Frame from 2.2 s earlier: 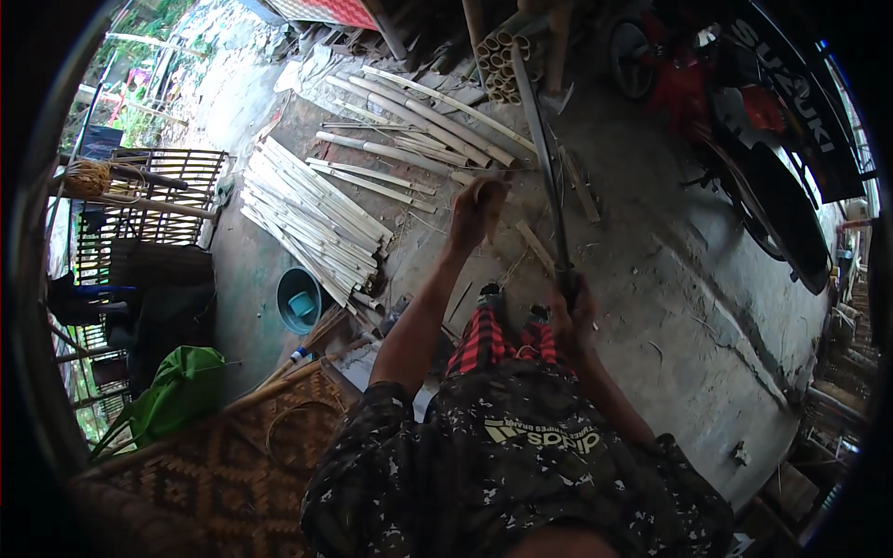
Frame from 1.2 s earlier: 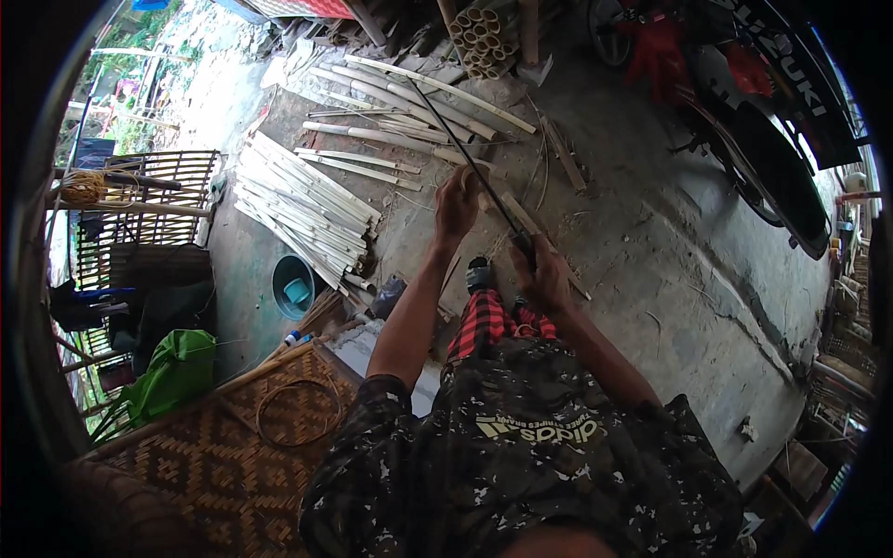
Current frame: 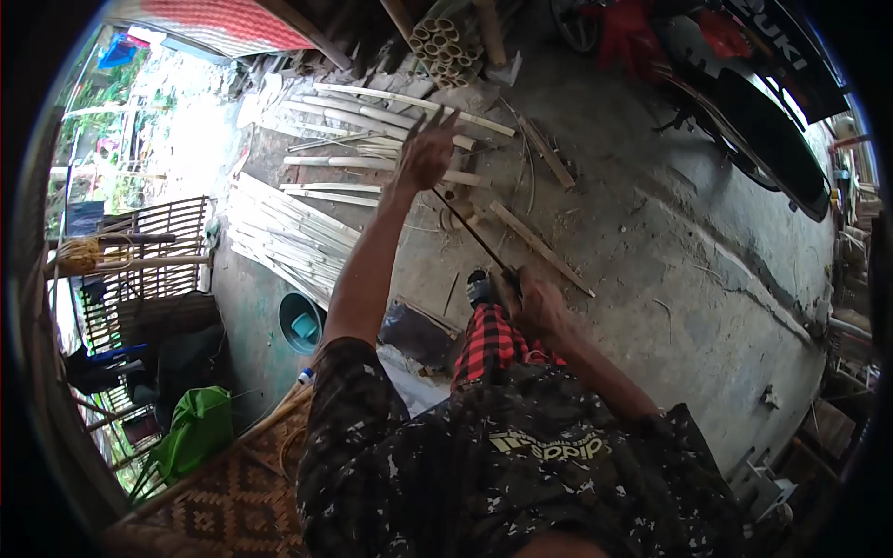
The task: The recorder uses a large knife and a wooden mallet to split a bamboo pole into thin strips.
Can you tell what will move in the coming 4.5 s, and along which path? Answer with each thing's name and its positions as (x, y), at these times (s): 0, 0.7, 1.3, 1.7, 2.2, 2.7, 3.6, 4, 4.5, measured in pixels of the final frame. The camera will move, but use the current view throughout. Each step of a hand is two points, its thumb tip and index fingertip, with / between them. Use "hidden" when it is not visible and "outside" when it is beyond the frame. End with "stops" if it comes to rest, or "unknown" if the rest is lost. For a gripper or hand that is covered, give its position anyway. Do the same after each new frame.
large knife: (467, 227) (473, 190) (475, 203) (466, 222) (452, 186) (421, 193) (389, 189) (426, 178) (437, 202)
wooden mallet stick: (541, 250) (541, 250) (541, 250) (541, 250) (541, 250) (541, 250) (548, 277) (547, 129) (505, 148)
long split bamboo strip: (446, 195) (460, 168) (438, 175) (435, 209) (435, 154) (395, 163) (390, 168) (425, 148) (448, 140)
long split bamboo strip: hidden hidden hidden hidden hidden hidden hidden (401, 136) (425, 137)
left hand: (446, 131)/(456, 115) (449, 107)/(456, 91) (440, 120)/(451, 104) (437, 151)/(440, 133) (447, 212)/(467, 213) (410, 242)/(423, 242) (382, 230)/(403, 235) (414, 222)/(427, 229) (428, 232)/(433, 238)
right hand: (504, 276)/(519, 266) (494, 227)/(507, 224) (494, 227)/(508, 225) (485, 248)/(497, 247) (459, 217)/(464, 219) (513, 255)/(515, 257) (552, 291)/(562, 276) (539, 171)/(547, 135) (505, 179)/(493, 143)

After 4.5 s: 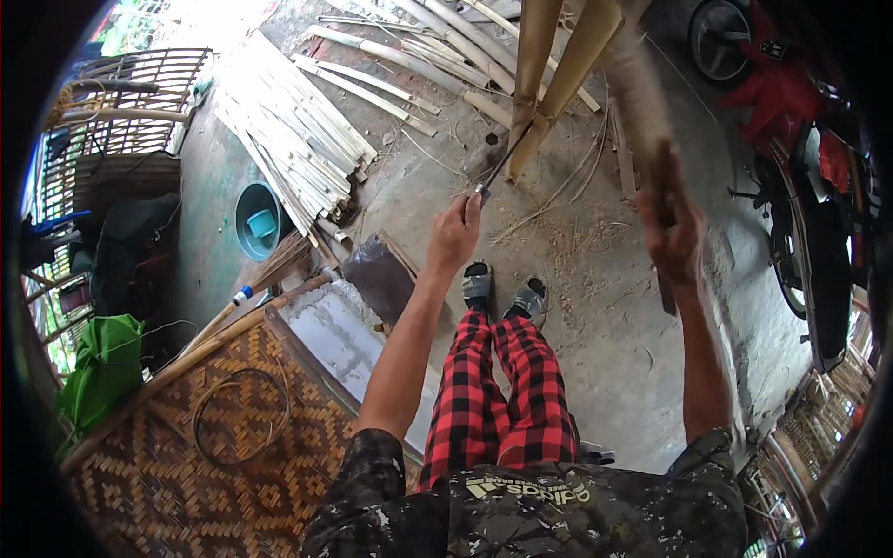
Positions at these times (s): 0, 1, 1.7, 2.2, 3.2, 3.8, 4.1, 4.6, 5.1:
large knife: (505, 158) (504, 163) (497, 170) (495, 184) (490, 199) (497, 197) (491, 206) (497, 205) (498, 208)
wooden mallet stick: (649, 146) (577, 169) (569, 168) (572, 180) (552, 233) (574, 208) (559, 230) (570, 224) (583, 251)
long split bamboo strip: (565, 84) (584, 81) (546, 104) (566, 104) (579, 86) (578, 78) (559, 90) (614, 93) (474, 135)
long split bamboo strip: (533, 63) (542, 75) (511, 119) (520, 121) (515, 138) (516, 137) (505, 150) (511, 147) (504, 161)
left hand: (475, 195)/(475, 204) (488, 183)/(480, 202) (483, 184)/(476, 201) (482, 200)/(476, 215) (484, 211)/(480, 222) (489, 213)/(486, 224) (483, 218)/(479, 229) (490, 219)/(487, 231) (488, 218)/(496, 237)
right hand: (638, 192)/(661, 140) (597, 210)/(603, 173) (582, 202)/(593, 169) (583, 219)/(597, 189) (569, 264)/(575, 236) (571, 257)/(587, 231) (567, 265)/(572, 236) (569, 265)/(581, 236) (582, 284)/(594, 258)

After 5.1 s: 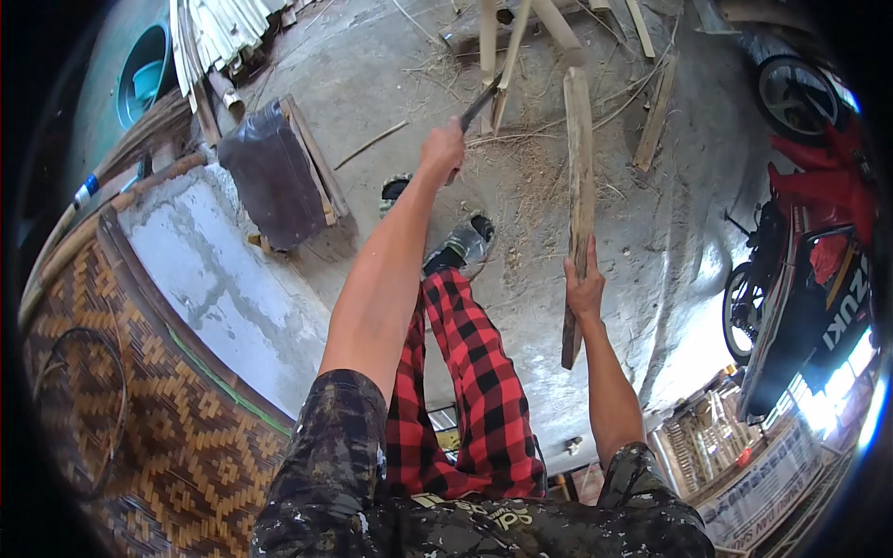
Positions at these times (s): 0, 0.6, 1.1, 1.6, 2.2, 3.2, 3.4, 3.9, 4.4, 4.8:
large knife: (479, 105) (501, 124) (532, 140) (528, 116) (557, 102) (550, 178) (540, 190) (520, 218) (541, 230) (551, 224)
wooden mallet stick: (580, 209) (553, 222) (528, 212) stops
long split bamboo strip: (488, 49) (488, 49) (488, 49) (488, 49) (488, 49) (488, 49) (488, 49) outside (440, 9) outside
long split bamboo strip: (515, 45) (509, 35) (509, 35) outside outside outside outside outside stops
left hand: (458, 114)/(458, 145) (474, 138)/(491, 162) (528, 169)/(528, 186) (490, 50)/(487, 45) outside outside outside (513, 40)/(491, 34) (498, 31)/(489, 31) outside
right hand: (568, 256)/(596, 227) (556, 273)/(581, 255) (535, 191)/(540, 176) (532, 164)/(534, 167) (580, 157)/(577, 167) (571, 249)/(561, 265) (554, 256)/(544, 275) (528, 280)/(515, 292) (545, 287)/(535, 299) (558, 288)/(546, 303)

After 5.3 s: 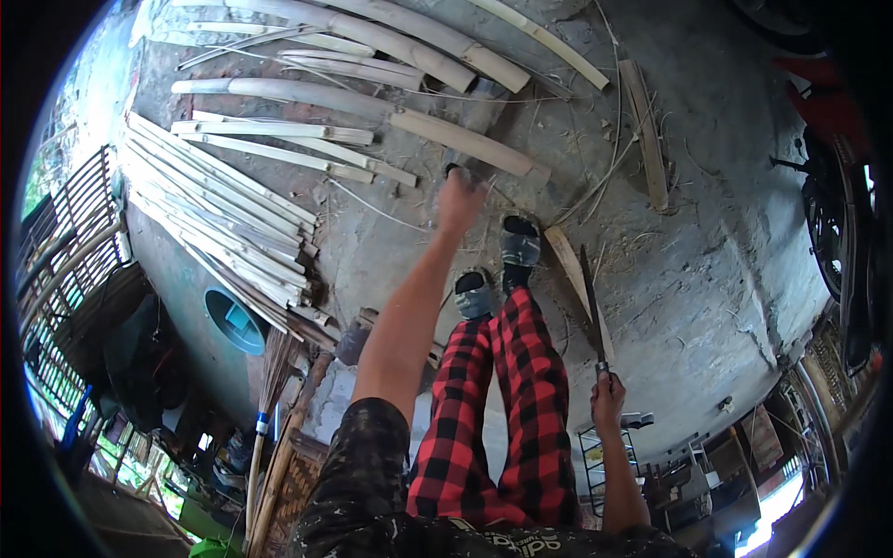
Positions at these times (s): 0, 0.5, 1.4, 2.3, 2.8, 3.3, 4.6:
large knife: (593, 310) (580, 341) (660, 390) (677, 414) (725, 481) hidden hidden
round bamboo pole: (377, 110) (382, 130) hidden hidden hidden hidden outside
left hand: (485, 182)/(472, 171) (495, 167)/(509, 153) unknown
right hand: (603, 368)/(597, 381) (582, 390)/(572, 401) (647, 425)/(635, 415) (657, 435)/(645, 429) (699, 493)/(685, 485) outside outside

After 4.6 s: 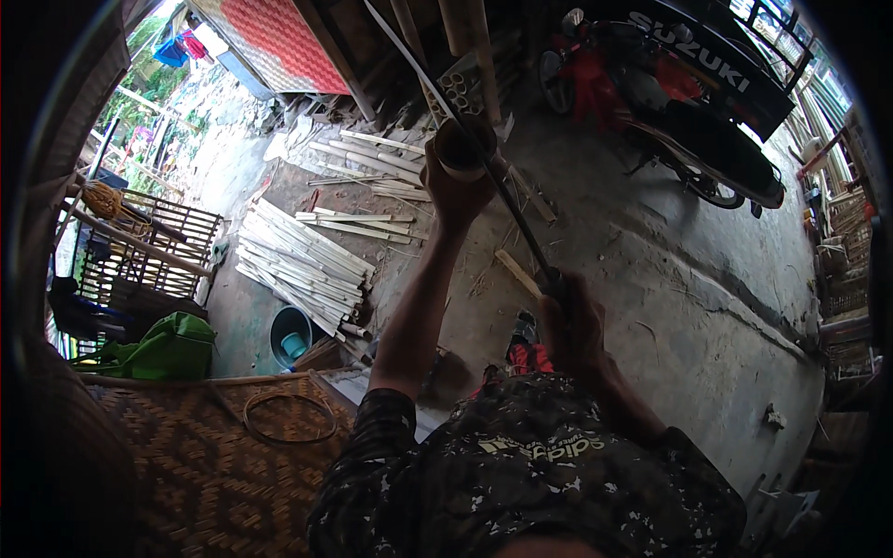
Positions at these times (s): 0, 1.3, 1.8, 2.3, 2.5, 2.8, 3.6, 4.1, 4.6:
large knife: (467, 139) (489, 186) (452, 165) (457, 192) (460, 179) (487, 122) outside outside outside
round bamboo pole: (466, 156) (458, 162) (440, 172) (432, 178) (436, 169) (454, 116) outside stops
left hand: (498, 151)/(456, 121) outside unknown
right hand: (543, 295)/(550, 269) (520, 284)/(532, 271) (515, 288)/(525, 277) (505, 285)/(515, 274) (513, 278)/(522, 266) (539, 217)/(549, 190) (580, 24)/(584, 16) (581, 12)/(582, 6) (593, 14)/(593, 7)

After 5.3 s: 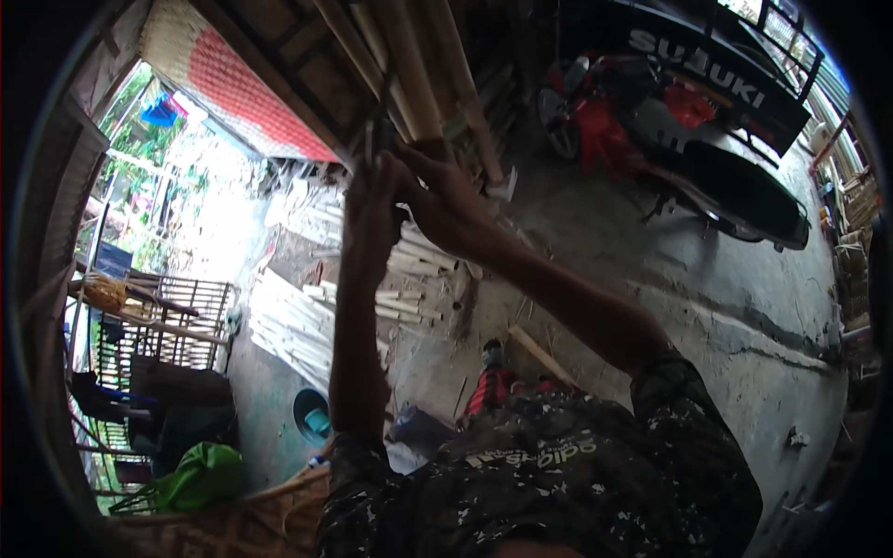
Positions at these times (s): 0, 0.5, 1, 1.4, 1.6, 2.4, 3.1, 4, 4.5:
large knife: (380, 119) (260, 160) hidden hidden hidden (321, 122) (306, 169) (331, 200) (356, 186)
wooden mallet stick: (544, 359) (544, 359) (544, 359) (544, 359) (575, 348) (696, 76) (600, 97) (592, 119) (608, 183)
round bamboo pole: (423, 119) (397, 197) (421, 243) (429, 236) (403, 221) (392, 145) (380, 190) (377, 195) (405, 206)
left hand: (373, 152)/(398, 153) (238, 230)/(254, 246) (351, 184)/(355, 199) (374, 170)/(374, 184) (314, 158)/(319, 173) (292, 173)/(301, 156) (279, 214)/(289, 195) (314, 228)/(315, 210) (336, 209)/(342, 190)
right hand: (407, 163)/(402, 145) (609, 381)/(616, 387) (567, 409)/(576, 401) (575, 392)/(578, 385) (571, 398)/(581, 388) (670, 152)/(694, 107) (551, 134)/(567, 102) (576, 159)/(579, 134) (590, 193)/(604, 162)

